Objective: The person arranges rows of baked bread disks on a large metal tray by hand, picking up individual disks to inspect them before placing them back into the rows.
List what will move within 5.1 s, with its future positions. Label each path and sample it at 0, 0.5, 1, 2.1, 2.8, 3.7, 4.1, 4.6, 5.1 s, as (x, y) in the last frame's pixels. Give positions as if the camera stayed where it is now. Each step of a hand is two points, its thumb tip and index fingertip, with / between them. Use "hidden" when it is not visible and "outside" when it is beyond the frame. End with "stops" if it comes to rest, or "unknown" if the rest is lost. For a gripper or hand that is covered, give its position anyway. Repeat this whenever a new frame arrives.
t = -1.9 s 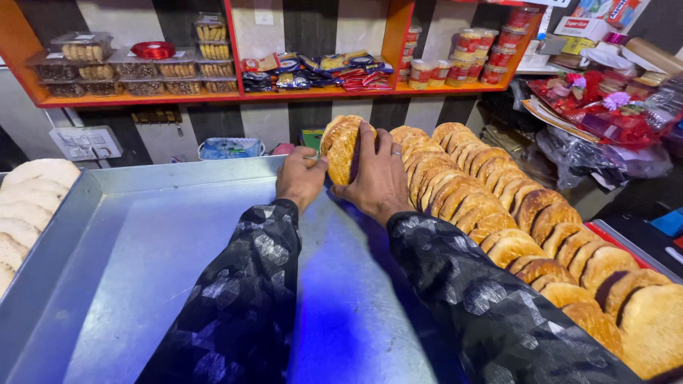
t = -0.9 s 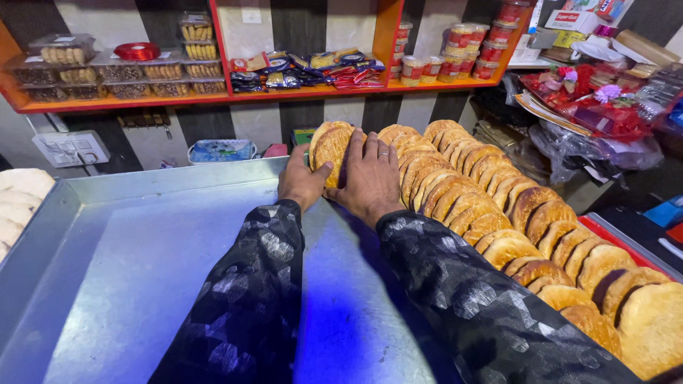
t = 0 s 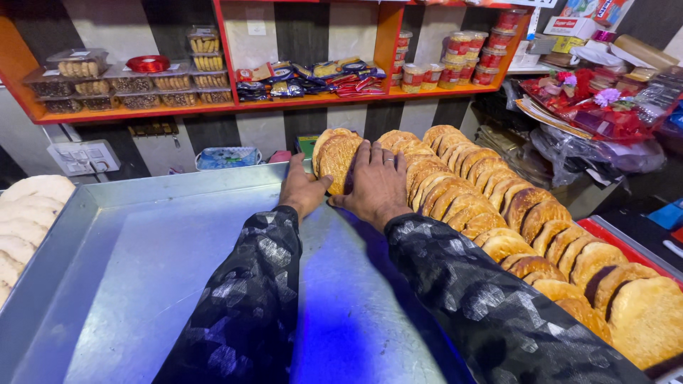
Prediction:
golden bread disk: (339, 162) (341, 165) (353, 165) (353, 165) (353, 165) hidden hidden hidden hidden
left hand: (335, 178)/(308, 157) (320, 179)/(301, 171) (339, 185)/(342, 193) outside unknown
right hand: (329, 201)/(367, 144) (346, 175)/(363, 171) (374, 184)/(380, 196) outside unknown

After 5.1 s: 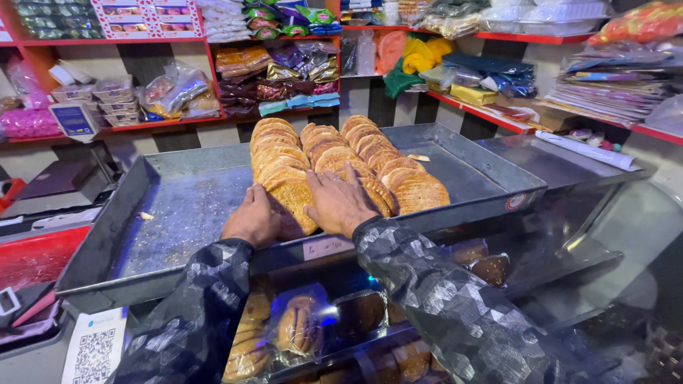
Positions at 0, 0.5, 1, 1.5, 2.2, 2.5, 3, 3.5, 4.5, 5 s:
sesame bread disk: (293, 205) (295, 210) (293, 210) (284, 199) (281, 187) (281, 187) (296, 180) (305, 212) (212, 361) outside
left hand: (278, 214)/(258, 186) (267, 216)/(264, 201) (271, 212)/(263, 200) (269, 200)/(262, 191) (277, 203)/(249, 174) (268, 194)/(250, 166) (285, 185)/(266, 154) (281, 214)/(262, 179) outside/(164, 367) outside
right hand: (304, 208)/(309, 171) (309, 207)/(313, 186) (308, 207)/(312, 185) (301, 188)/(298, 172) (294, 190)/(298, 169) (286, 187)/(293, 166) (309, 179)/(317, 155) (324, 212)/(329, 182) (249, 372)/(250, 308) outside

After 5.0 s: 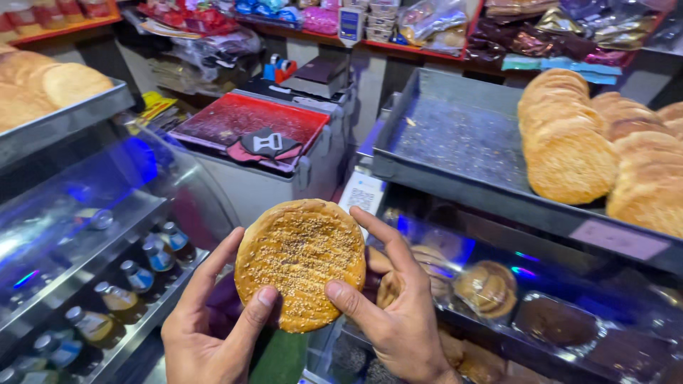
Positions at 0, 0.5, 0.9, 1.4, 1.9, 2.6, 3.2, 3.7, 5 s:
sesame bread disk: (301, 265) (48, 262) outside outside outside outside outside outside outside
left hand: (273, 293)/(239, 233) (49, 296)/(4, 247) outside outside outside outside outside outside outside
right hand: (326, 288)/(354, 212) (92, 277)/(128, 200) outside outside outside outside outside outside outside

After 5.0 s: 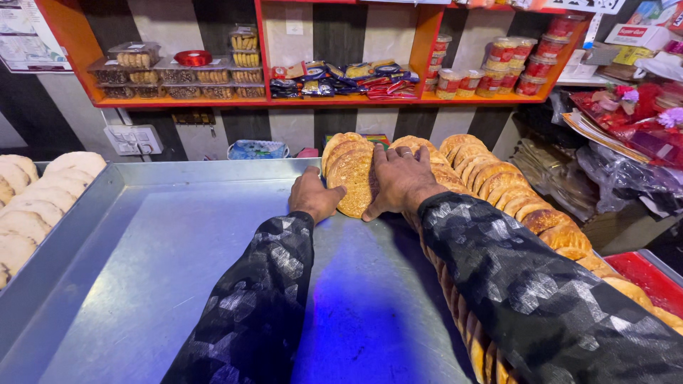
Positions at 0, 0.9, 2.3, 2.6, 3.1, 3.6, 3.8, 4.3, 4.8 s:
left hand: (344, 189)/(318, 172) (327, 164)/(328, 165) outside outside outside unknown
right hand: (362, 220)/(380, 146) (373, 162)/(379, 160) outside outside unknown

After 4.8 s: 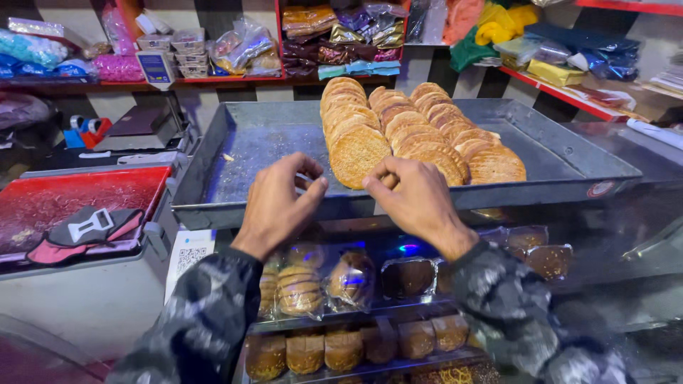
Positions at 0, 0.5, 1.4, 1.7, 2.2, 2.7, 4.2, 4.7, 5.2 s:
ridged sesame bread disk: (360, 157) (358, 161) (359, 163) (354, 161) (333, 153) (329, 151) (334, 147) (339, 208) (306, 269)
left hand: (323, 182)/(319, 175) (333, 153)/(326, 145) (339, 163)/(332, 157) (337, 155)/(329, 149) (332, 137)/(325, 128) (329, 153)/(313, 124) (327, 156)/(309, 109) (331, 218)/(304, 163) (294, 276)/(257, 220)
right hand: (371, 179)/(374, 184) (380, 144)/(380, 142) (377, 149)/(377, 140) (375, 145)/(378, 136) (342, 139)/(343, 115) (342, 150)/(350, 120) (343, 162)/(354, 107) (355, 226)/(368, 163) (335, 279)/(345, 219)

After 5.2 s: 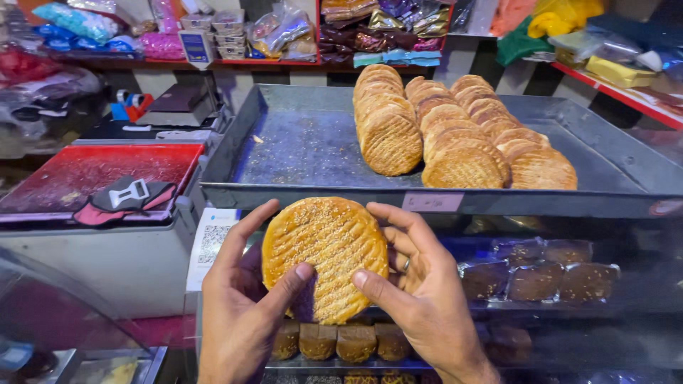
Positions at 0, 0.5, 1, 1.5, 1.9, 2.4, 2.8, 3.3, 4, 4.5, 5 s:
ridged sesame bread disk: (324, 259) (214, 307) outside outside hidden outside outside outside outside outside outside
left hand: (312, 265)/(279, 204) (200, 314)/(173, 247) outside outside unknown
right hand: (353, 274)/(369, 212) (231, 306)/(241, 236) outside outside outside outside outside outside outside outside outside

